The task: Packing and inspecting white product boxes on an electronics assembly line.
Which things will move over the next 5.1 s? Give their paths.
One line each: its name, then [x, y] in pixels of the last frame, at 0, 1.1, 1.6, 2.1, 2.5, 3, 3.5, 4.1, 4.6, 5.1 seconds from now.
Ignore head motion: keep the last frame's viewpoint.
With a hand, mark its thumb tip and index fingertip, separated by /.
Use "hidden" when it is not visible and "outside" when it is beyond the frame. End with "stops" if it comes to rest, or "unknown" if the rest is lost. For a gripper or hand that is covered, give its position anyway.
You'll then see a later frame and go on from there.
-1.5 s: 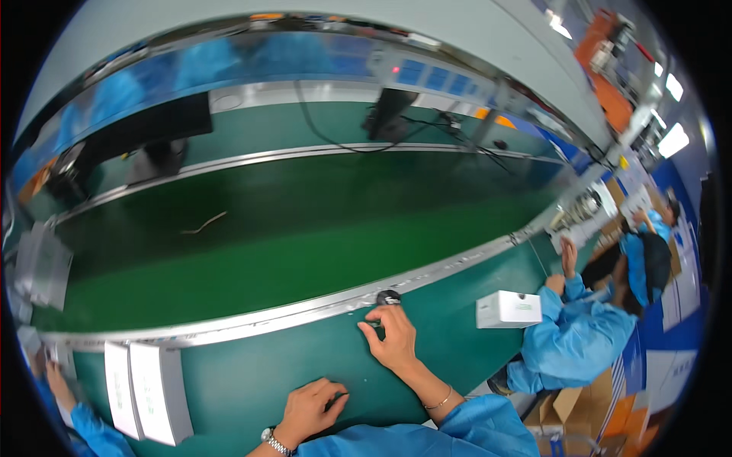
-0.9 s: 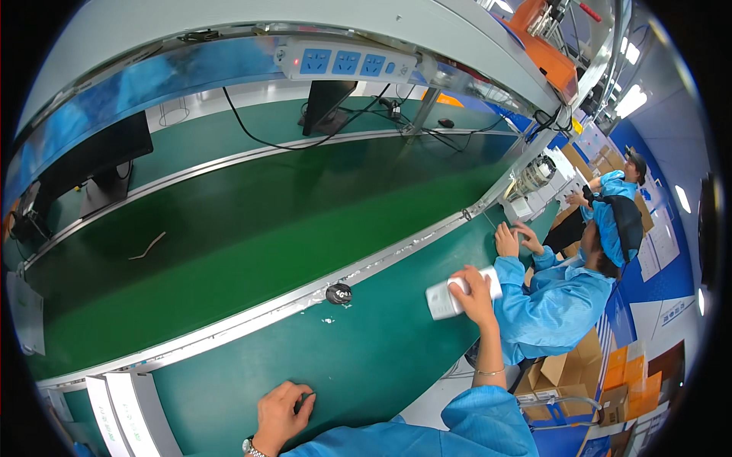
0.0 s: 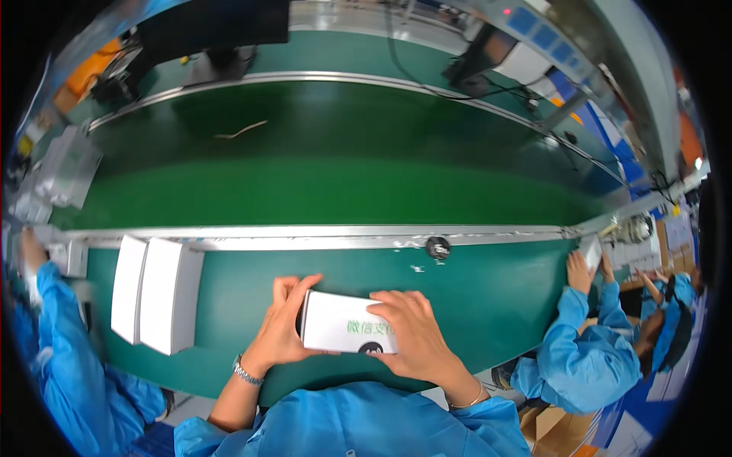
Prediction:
white product box with green lettering: [352, 323] [330, 316] [322, 304] [322, 288] [301, 289] [200, 294] [135, 293] [174, 275] stops
round black 4G sticker: [371, 348] [355, 343] [356, 333] [357, 322] [441, 258] [442, 247] stops
left hand: [338, 348]/[321, 281] [328, 339]/[309, 292] [340, 339]/[311, 284] [341, 324]/[311, 273] [322, 333]/[279, 290] [217, 338]/[173, 338] [172, 323]/[145, 334] [247, 325]/[224, 314] [375, 338]/[372, 339] [373, 338]/[360, 344]
right hand: [373, 352]/[375, 310] [374, 342]/[374, 337] [374, 327]/[378, 331] [385, 317]/[390, 325] [454, 258]/[474, 256] [440, 247]/[451, 244] [449, 249]/[459, 245] [442, 263]/[448, 265] stops

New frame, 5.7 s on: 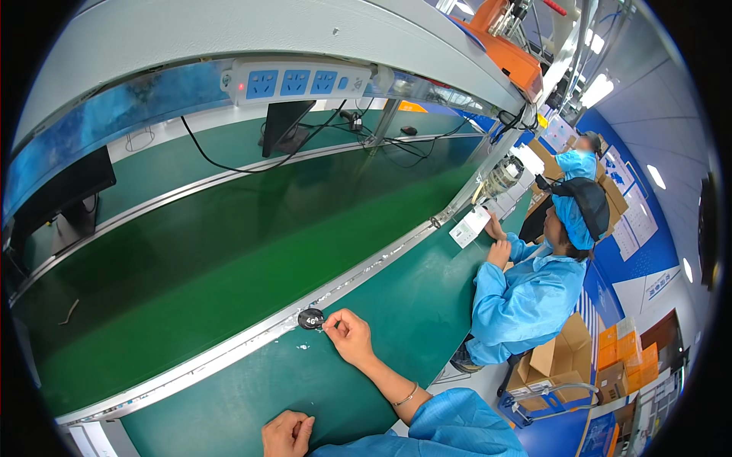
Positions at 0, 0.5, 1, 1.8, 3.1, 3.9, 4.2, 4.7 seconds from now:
white product box with green lettering: [470, 226] [470, 226] [428, 285] [320, 361] [267, 420] [256, 408] [236, 421] outside
round black 4G sticker: hidden [448, 256] [414, 297] [323, 386] [279, 441] [274, 434] [307, 385] [305, 325]
left hand: [311, 421]/[308, 422] [313, 420]/[310, 422] [313, 419]/[308, 422] [284, 425]/[228, 378] [276, 440]/[232, 411] [280, 430]/[230, 400] [268, 439]/[216, 414] outside
right hand: [325, 325]/[330, 325] [330, 322]/[334, 320] [394, 277]/[404, 270] [367, 388]/[335, 350] [300, 431]/[297, 427] [301, 414]/[305, 415] [321, 363]/[340, 349] [315, 307]/[328, 294]

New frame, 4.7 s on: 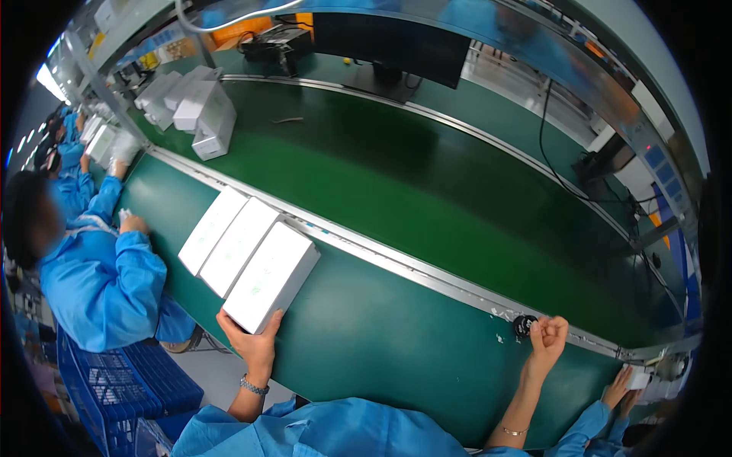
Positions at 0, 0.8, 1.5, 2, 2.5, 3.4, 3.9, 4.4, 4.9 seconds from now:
white product box with green lettering: [271, 276] [283, 255] stops
white product box with green lettering: [637, 377] [637, 377] [637, 377] [637, 377] [637, 377] [637, 377] [637, 377] [586, 374] [463, 357]
round black 4G sticker: hidden hidden hidden hidden hidden hidden [608, 380] [593, 372] [459, 377]
left hand: [276, 314]/[230, 300] [265, 326]/[237, 321] [335, 261]/[329, 250] [365, 278]/[362, 277] [427, 383]/[429, 379] [423, 381]/[425, 379] [424, 381]/[427, 379] [422, 380]/[425, 378] [407, 376]/[428, 302]
right hand: [533, 323]/[548, 323] [522, 327]/[530, 327] [529, 326]/[533, 332] [523, 321]/[527, 329] [527, 321]/[520, 333] [523, 320]/[520, 334] [577, 342]/[592, 349] [573, 388]/[595, 387] [460, 395]/[492, 358]

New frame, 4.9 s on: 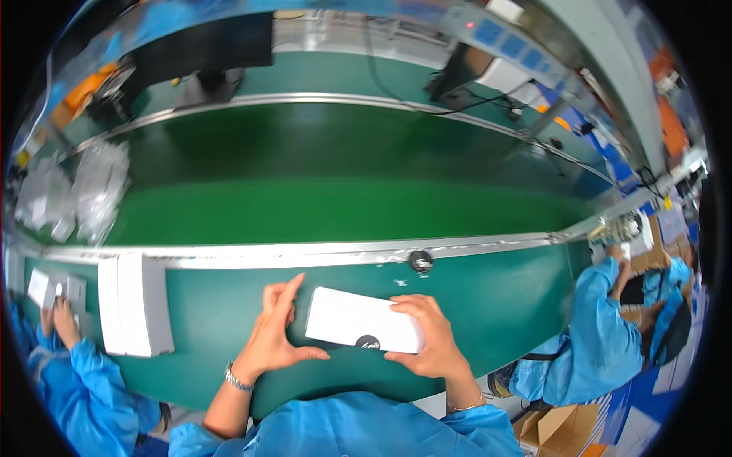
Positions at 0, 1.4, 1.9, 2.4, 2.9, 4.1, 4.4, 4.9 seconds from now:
white product box with green lettering: [364, 321] [298, 329] [294, 322] [244, 300] [172, 315] [188, 303] stops
round black 4G sticker: [367, 343] [344, 353] [349, 354] [430, 269] [430, 262] [423, 261] stops
left hand: [329, 359]/[306, 282] [325, 356]/[299, 305] [327, 351]/[297, 298] [260, 340]/[211, 318] [186, 348]/[150, 358] [362, 359]/[361, 355] [357, 358]/[357, 356] [357, 361]/[357, 358]
right hand: [391, 354]/[398, 307] [359, 346]/[360, 349] [370, 349]/[373, 357] [437, 269]/[456, 262] [424, 261]/[433, 255] outside [412, 443]/[417, 436] [453, 435]/[459, 424]

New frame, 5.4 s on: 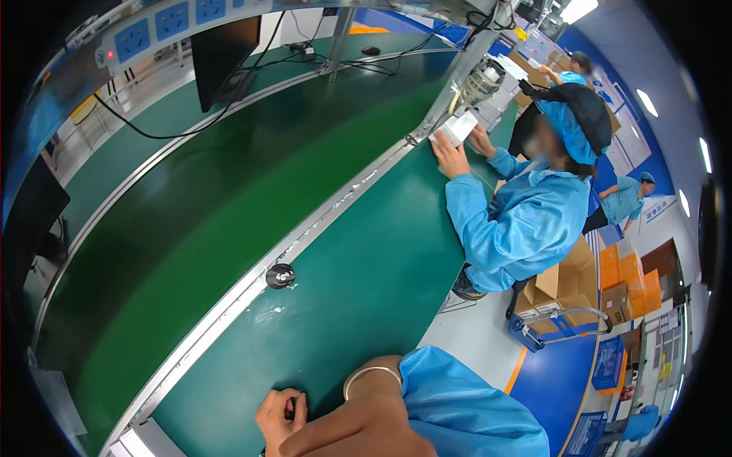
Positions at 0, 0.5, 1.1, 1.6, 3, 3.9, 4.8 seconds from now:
white product box with green lettering: [456, 128] [456, 128] [456, 128] [456, 128] [261, 397] [263, 394] [245, 400]
right hand: outside outside outside outside [320, 392]/[268, 385] [295, 391]/[291, 391] [307, 392]/[308, 404]

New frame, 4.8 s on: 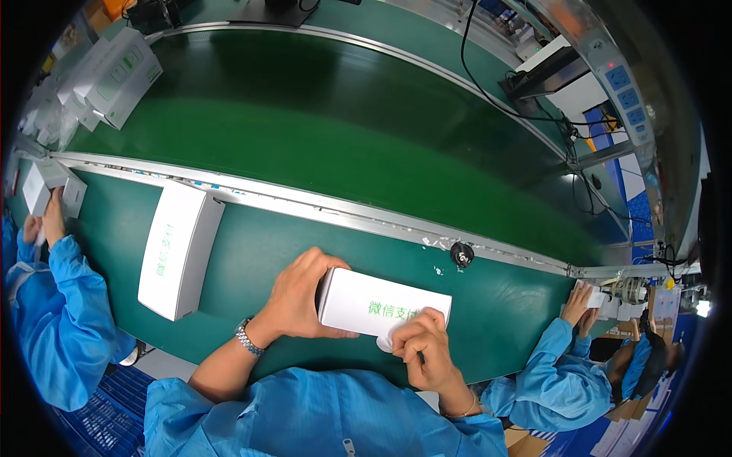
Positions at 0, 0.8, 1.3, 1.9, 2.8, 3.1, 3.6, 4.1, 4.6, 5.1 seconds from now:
white product box with green lettering: [383, 306] [291, 265] [189, 278] [135, 231] stops
round black 4G sticker: [385, 343] [468, 260] [465, 255] stops
left hand: [353, 330]/[345, 270] [274, 303]/[216, 274] [229, 298]/[173, 290] [129, 263]/[103, 277] [450, 407]/[469, 365] unknown
right hand: [405, 344]/[407, 354] [469, 260]/[481, 258] [472, 253]/[486, 245] [459, 257]/[470, 253] [456, 249]/[461, 250] [462, 257]/[466, 256] [468, 258]/[473, 259] [468, 259]/[473, 258] [464, 257]/[469, 257] [461, 252]/[464, 254]

